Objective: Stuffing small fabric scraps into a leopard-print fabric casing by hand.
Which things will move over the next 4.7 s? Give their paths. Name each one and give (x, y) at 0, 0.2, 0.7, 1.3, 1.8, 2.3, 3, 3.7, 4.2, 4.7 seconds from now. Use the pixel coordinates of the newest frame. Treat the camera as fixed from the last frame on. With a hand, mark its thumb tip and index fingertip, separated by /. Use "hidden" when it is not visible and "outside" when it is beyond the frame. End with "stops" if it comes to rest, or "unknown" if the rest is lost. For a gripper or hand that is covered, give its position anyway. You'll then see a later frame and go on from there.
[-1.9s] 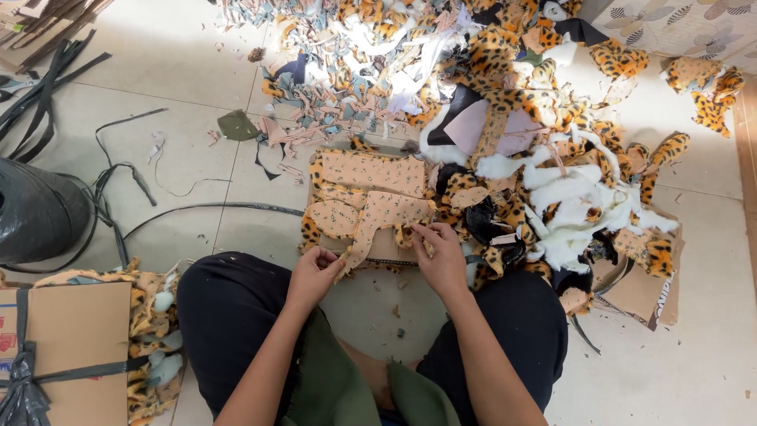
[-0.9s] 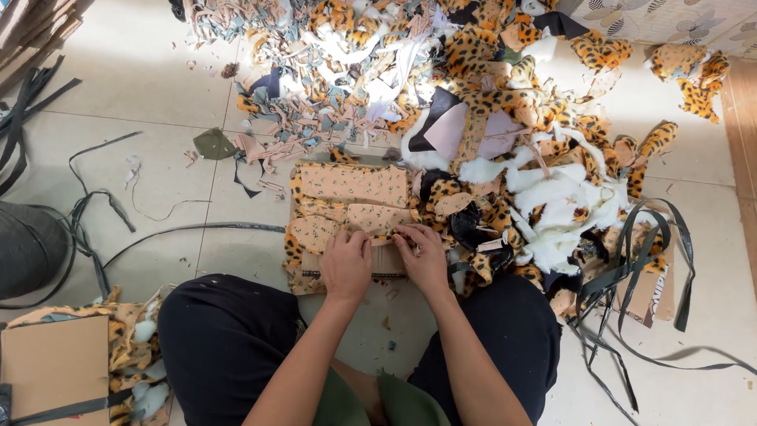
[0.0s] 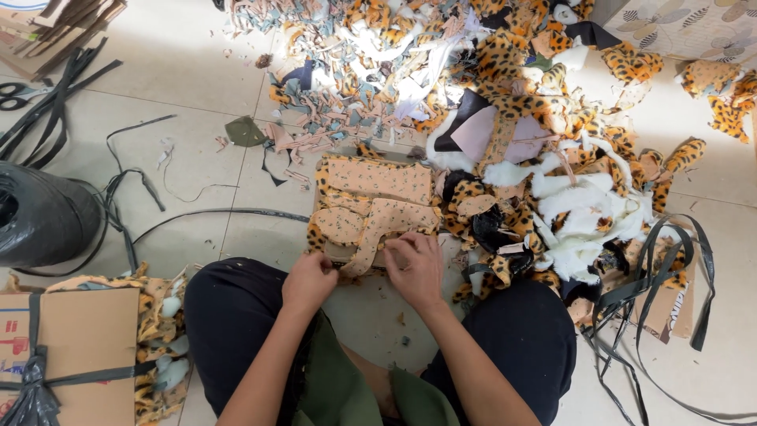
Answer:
left hand: (335, 273)/(330, 270) (344, 276)/(332, 274) (361, 229)/(366, 220) (360, 220)/(367, 206) (343, 237)/(342, 246) (356, 271)/(354, 273) (361, 259)/(361, 249) (352, 256)/(352, 242) (350, 246)/(342, 235) (368, 216)/(361, 184)
right hand: (386, 249)/(386, 246) (374, 261)/(371, 245) (375, 247)/(377, 218) (380, 219)/(383, 193) (372, 218)/(382, 192) (371, 217)/(383, 191) (367, 215)/(382, 190) (366, 215)/(381, 190) (369, 213)/(381, 187) (366, 213)/(370, 186)

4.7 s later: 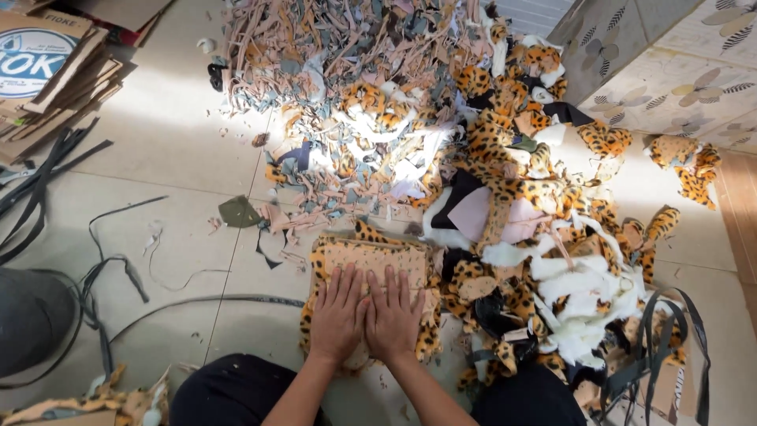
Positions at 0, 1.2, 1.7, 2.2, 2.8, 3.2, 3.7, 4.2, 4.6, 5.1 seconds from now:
large bunch of mixed fabric scraps: (361, 30) (361, 30) (361, 30) (361, 30) (370, 54) (380, 15) (403, 25) (364, 104) (353, 103) (353, 103)
left hand: (368, 302)/(360, 270) (320, 151)/(297, 118) (361, 189)/(347, 174) (355, 60)/(344, 51) (346, 32)/(302, 33) (367, 50)/(359, 44) (396, 55)/(380, 71) (339, 141)/(308, 148) (362, 154)/(368, 136) (295, 148)/(294, 140)
right hand: (366, 300)/(370, 272) (359, 187)/(365, 152) (363, 197)/(377, 181) (402, 90)/(423, 67) (396, 60)/(435, 75) (396, 73)/(404, 75) (393, 89)/(411, 77) (403, 144)/(427, 145) (395, 151)/(390, 122) (413, 155)/(408, 152)

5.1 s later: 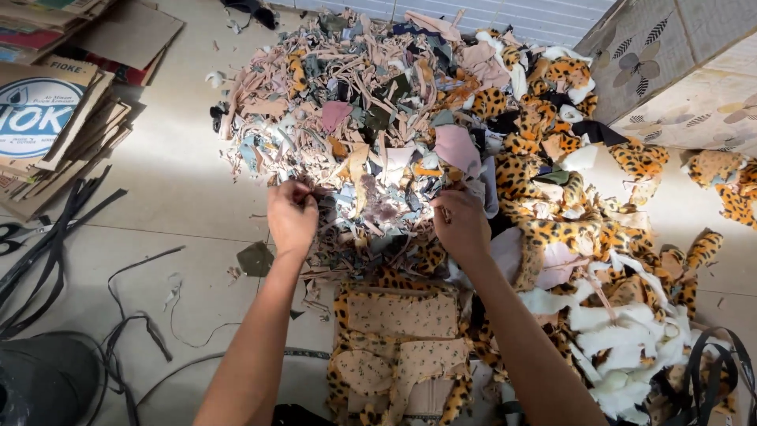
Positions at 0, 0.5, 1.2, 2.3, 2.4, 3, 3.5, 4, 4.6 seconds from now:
handful of small fabric scraps: (376, 213) (374, 234) (373, 239) (381, 241) (384, 246) (347, 286) (382, 264) (422, 263) (395, 256)
left hand: (310, 202)/(309, 195) (342, 251)/(337, 250) (337, 271)/(336, 260) (389, 249)/(358, 232) (383, 244)/(349, 225) (339, 317)/(350, 290) (342, 276)/(355, 251) (411, 277)/(405, 242) (368, 250)/(362, 233)
right hand: (438, 208)/(432, 204) (403, 255)/(403, 252) (412, 267)/(405, 264) (381, 284)/(405, 226) (396, 281)/(412, 230) (342, 248)/(366, 243) (406, 281)/(427, 236) (449, 275)/(445, 233) (440, 259)/(453, 243)

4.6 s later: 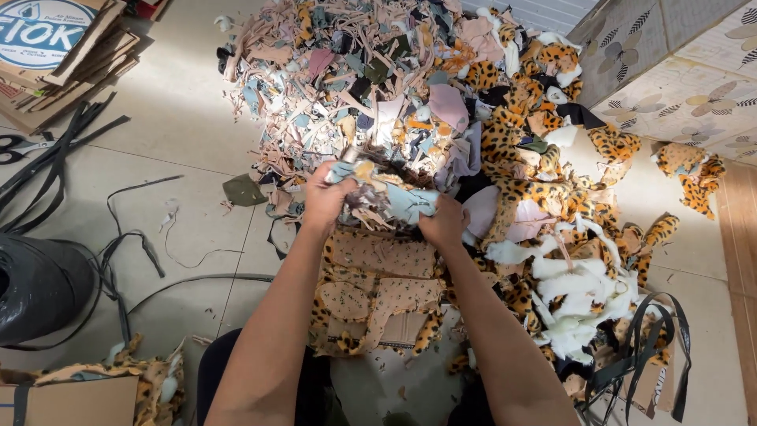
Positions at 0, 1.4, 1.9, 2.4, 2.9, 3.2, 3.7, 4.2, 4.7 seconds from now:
handful of small fabric scraps: (381, 199) (391, 274) (387, 280) (386, 278) (381, 287) (381, 285) (377, 287) (372, 284) (365, 288)
left hand: (357, 185)/(352, 169) (381, 284)/(394, 243) (383, 301)/(392, 254) (374, 274)/(374, 259) (363, 279)/(370, 266) (370, 310)/(381, 303) (386, 329)/(381, 330) (366, 319)/(371, 311) (326, 276)/(315, 264)
right hand: (422, 210)/(436, 197) (400, 286)/(415, 250) (391, 287)/(405, 259) (382, 299)/(386, 290) (397, 294)/(409, 264) (385, 292)/(387, 263) (380, 289)/(381, 262) (372, 300)/(384, 264) (368, 300)/(384, 264)

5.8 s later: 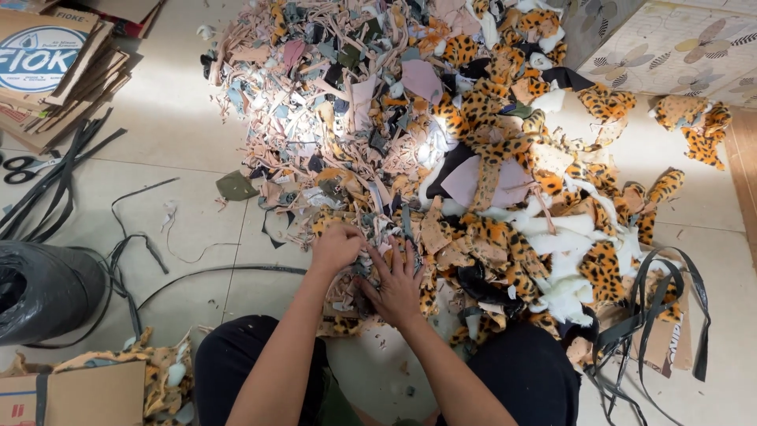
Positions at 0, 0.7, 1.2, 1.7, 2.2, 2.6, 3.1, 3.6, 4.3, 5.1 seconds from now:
handful of small fabric scraps: (369, 263) (381, 259) (370, 261) (376, 263) (378, 264) (378, 264) (386, 263) (382, 266) stops
left hand: (359, 240)/(370, 244) (377, 215)/(366, 206) (350, 231)/(356, 228) (373, 237)/(368, 231) (392, 245)/(389, 224) (384, 257)/(380, 236) (401, 260)/(400, 243) (398, 261)/(399, 245) (394, 265)/(391, 246) (396, 266)/(379, 234)
right hand: (356, 278)/(367, 245) (356, 280)/(368, 249) (356, 280)/(367, 248) (355, 280)/(368, 250) (357, 282)/(371, 249) (361, 282)/(372, 250) (421, 229)/(425, 220) (404, 217)/(405, 218) (394, 258)/(392, 256) (382, 230)/(379, 239)

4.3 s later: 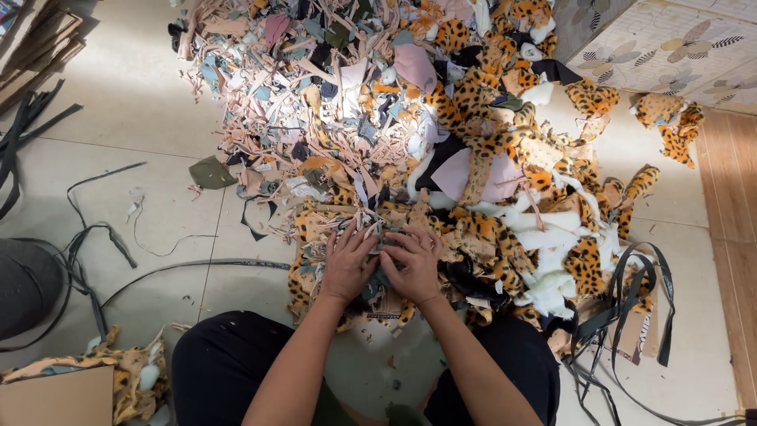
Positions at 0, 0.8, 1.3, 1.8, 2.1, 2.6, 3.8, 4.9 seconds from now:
left hand: (381, 258)/(378, 239) (383, 259)/(365, 226) (385, 258)/(370, 234) (384, 258)/(370, 234) (384, 256)/(361, 228) (373, 261)/(366, 226) (318, 237)/(306, 233) (325, 268)/(309, 266)
right hand: (383, 252)/(381, 250) (370, 223)/(366, 231) (358, 202)/(364, 205) (399, 173)/(399, 172) (375, 223)/(364, 219) (366, 258)/(367, 232) (433, 246)/(436, 225) (429, 286)/(432, 275)

